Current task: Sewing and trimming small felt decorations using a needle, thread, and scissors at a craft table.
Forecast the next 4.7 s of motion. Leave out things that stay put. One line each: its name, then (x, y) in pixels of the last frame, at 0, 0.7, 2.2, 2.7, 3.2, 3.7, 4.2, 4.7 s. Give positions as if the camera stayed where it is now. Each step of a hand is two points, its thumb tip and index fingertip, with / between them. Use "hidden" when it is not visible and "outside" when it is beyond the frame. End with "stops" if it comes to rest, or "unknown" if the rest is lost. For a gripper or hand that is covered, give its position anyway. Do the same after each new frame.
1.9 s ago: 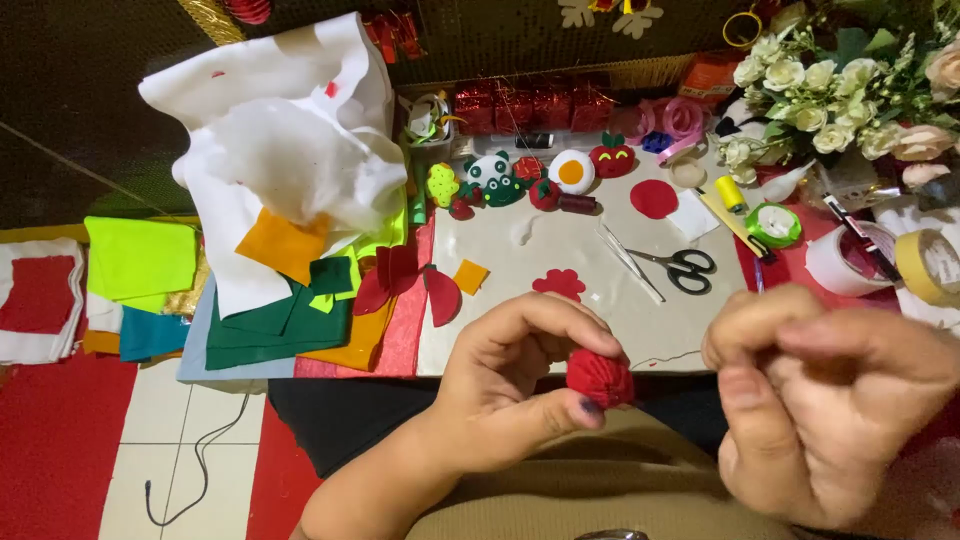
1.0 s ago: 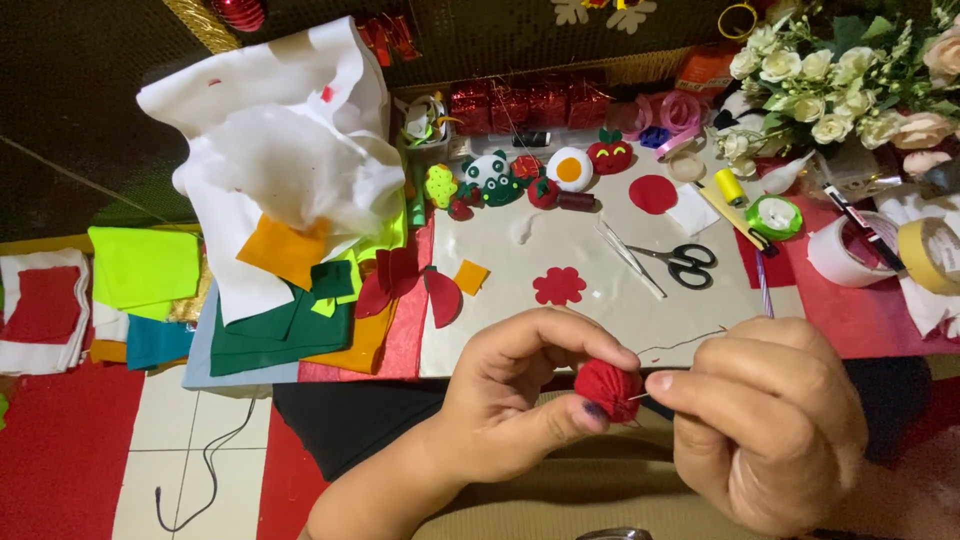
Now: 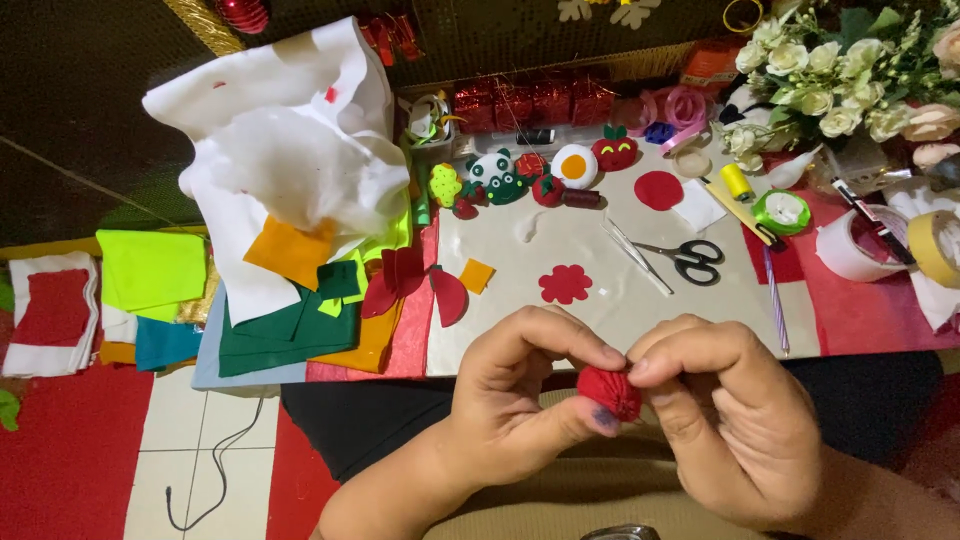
stuffed red felt strawberry shape: (609, 391) (602, 376) (611, 368) (608, 373) (605, 370) (595, 361) (600, 354) (592, 346)
sewing needle with dark thread: (629, 370) (621, 359) hidden hidden hidden (644, 322) (632, 328) hidden
left hand: (605, 419)/(601, 357) (601, 399)/(594, 341) (614, 367)/(615, 354) (604, 368)/(609, 358) (592, 355)/(608, 356) (580, 348)/(602, 347) (588, 339)/(599, 337) (580, 332)/(590, 333)
right hand: (659, 386)/(645, 371) (650, 365)/(634, 354) unknown

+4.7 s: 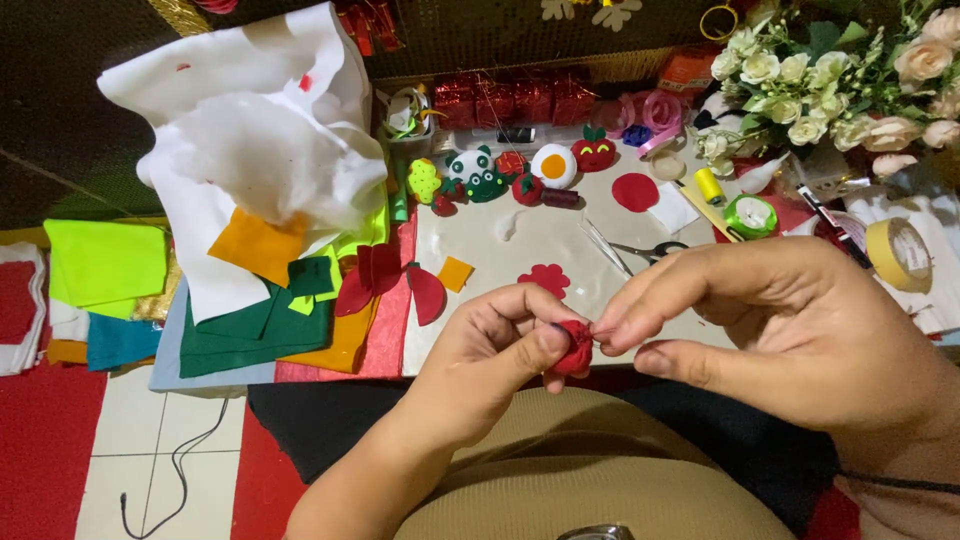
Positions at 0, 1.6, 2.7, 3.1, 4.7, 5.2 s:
stuffed red felt strawberry shape: (571, 348) (569, 354) (581, 351) (583, 348) (517, 286) (524, 302)
left hand: (559, 334)/(569, 335) (557, 334)/(570, 338) (572, 333)/(582, 338) (576, 329)/(584, 338) (510, 283)/(512, 274) (533, 305)/(525, 292)

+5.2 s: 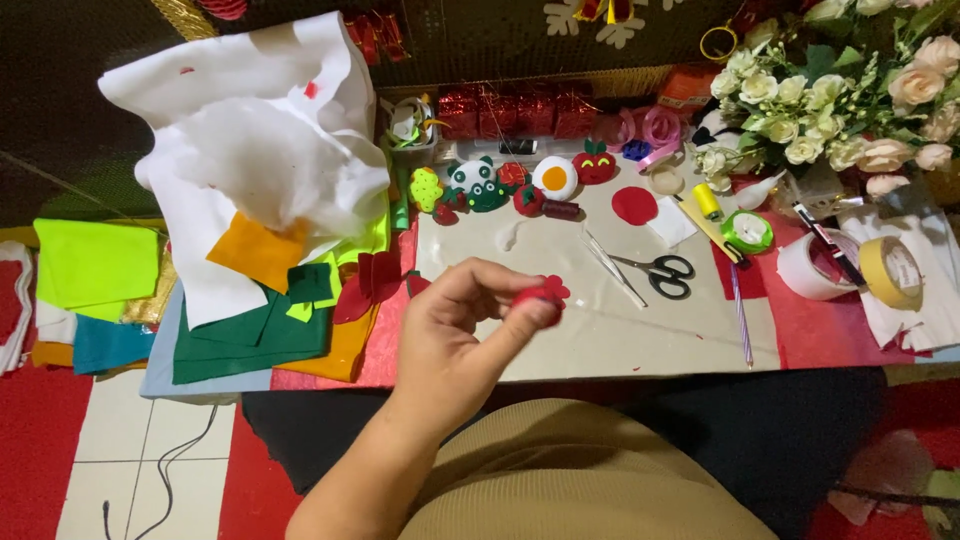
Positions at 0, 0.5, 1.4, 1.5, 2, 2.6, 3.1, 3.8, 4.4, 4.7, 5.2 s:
stuffed red felt strawberry shape: (535, 307) (564, 358) (587, 367) (582, 363) (557, 314) (565, 338) stops
sewing needle with dark thread: hidden hidden (759, 229) (737, 232) (624, 233) (604, 203) stops
black-handled scissors: (655, 270) (655, 270) (655, 270) (655, 270) (655, 270) (677, 255) (740, 194) (742, 199) (733, 213) (732, 218) (731, 226)
left hand: (546, 310)/(537, 297) (578, 362)/(586, 344) (595, 341)/(590, 326) (591, 340)/(595, 335) (556, 303)/(567, 266) (561, 341)/(568, 284) (554, 332)/(558, 276) (555, 331)/(559, 278) stops

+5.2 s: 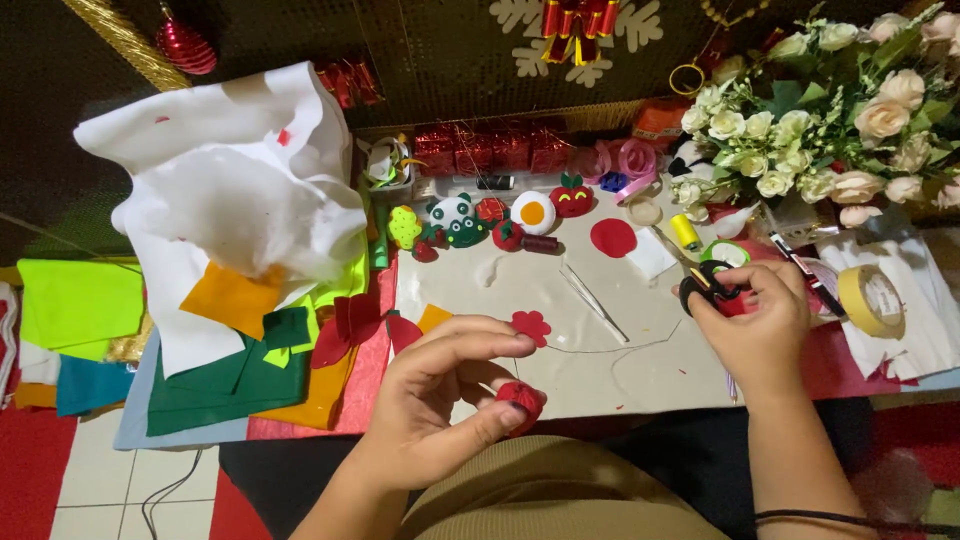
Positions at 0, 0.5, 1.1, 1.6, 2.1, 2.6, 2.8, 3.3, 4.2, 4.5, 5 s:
stuffed red felt strawberry shape: (519, 407) (522, 415) (545, 449) (549, 450) (550, 451) (540, 449) (531, 446) (538, 429) (340, 363) (394, 349) (454, 333)
sewing needle with dark thread: (564, 270) (564, 270) (564, 270) (564, 270) (564, 270) (564, 270) (564, 270) (564, 270) (754, 290) (807, 278) (841, 284)
black-handled scissors: (698, 278) (682, 299) (631, 443) (635, 447) (635, 448) (667, 416) (645, 308) stops
left hand: (519, 408)/(523, 349) (523, 419)/(530, 354) (547, 453)/(565, 375) (551, 453)/(571, 383) (553, 452)/(571, 380) (545, 451)/(560, 377) (536, 450)/(547, 371) (543, 448)/(547, 363) (317, 357)/(333, 283) (416, 325)/(415, 289) (469, 332)/(466, 311)
right hand: (696, 290)/(720, 279) (680, 321)/(686, 305) (644, 489)/(657, 440) (639, 492)/(670, 436) (639, 491)/(670, 434) (648, 444)/(670, 404) (652, 337)/(692, 333) (585, 373)/(574, 298) (770, 292)/(749, 297) (834, 267)/(820, 277) (868, 264)/(850, 278)

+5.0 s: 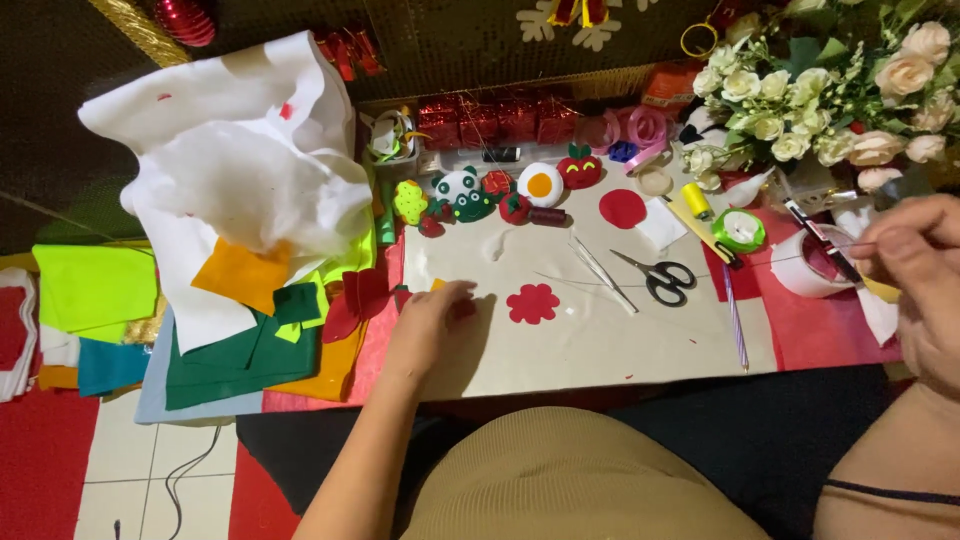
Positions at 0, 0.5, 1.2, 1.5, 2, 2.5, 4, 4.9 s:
stuffed red felt strawberry shape: (462, 309) (457, 297) (491, 329) (516, 340) (574, 361) (591, 368) (636, 322) (635, 318)
sewing needle with dark thread: (861, 245) (823, 254) (713, 266) (648, 316) hidden hidden (618, 250) (612, 246)
left hand: (477, 308)/(474, 287) (435, 293)/(456, 259) (471, 315)/(480, 286) (548, 375)/(497, 322) (590, 392)/(542, 323) (569, 395)/(526, 344) (441, 234)/(425, 220) (439, 228)/(414, 216)
right hand: (889, 227)/(870, 243) (861, 244)/(841, 259) (718, 290)/(717, 255) (655, 340)/(646, 311) (588, 369)/(573, 344) (599, 380)/(582, 369) (642, 335)/(644, 309) (638, 332)/(639, 306)

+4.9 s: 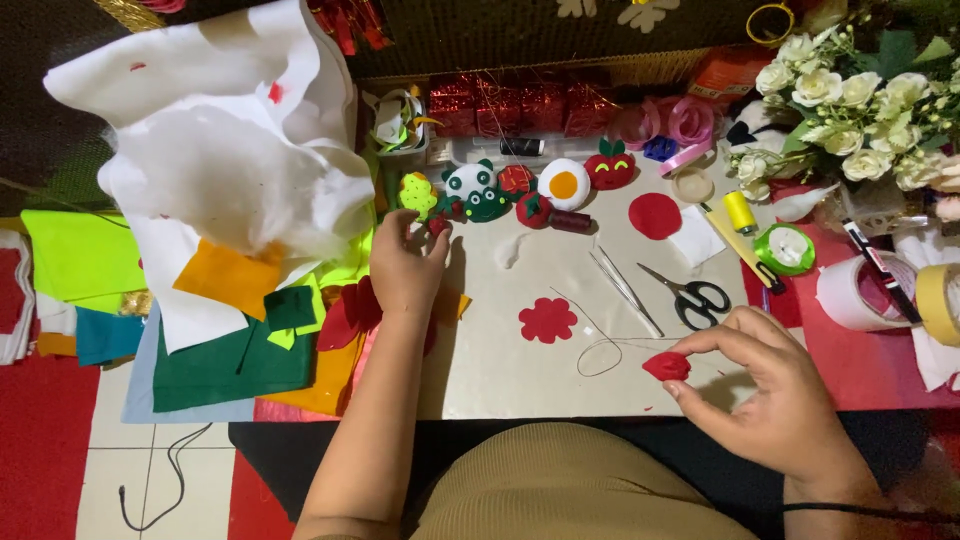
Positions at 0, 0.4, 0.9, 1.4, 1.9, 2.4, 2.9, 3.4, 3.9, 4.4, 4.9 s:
stuffed red felt strawberry shape: (667, 368) (666, 369) (660, 368) (658, 365) (655, 352) (575, 376) (492, 323) (471, 309) (470, 300) (479, 285) (479, 285)
sewing needle with dark thread: (672, 342) (671, 343) (665, 339) (663, 338) (662, 330) (662, 316) (663, 303) (647, 281) (630, 259) (616, 240) (605, 256)
left hand: (449, 231)/(421, 216) (456, 218)/(438, 197) (460, 221)/(449, 203) (457, 227)/(436, 199) (503, 256)/(477, 232) (586, 390)/(578, 344) (502, 335)/(500, 308) (475, 324)/(473, 296) (481, 315)/(479, 295) (482, 340)/(478, 308) (553, 454)/(577, 445)
right hand: (670, 383)/(674, 354) (671, 383)/(674, 355) (665, 383)/(668, 358) (661, 381)/(664, 356) (657, 371)/(662, 336) (594, 392)/(580, 352) (675, 348)/(670, 300) unknown

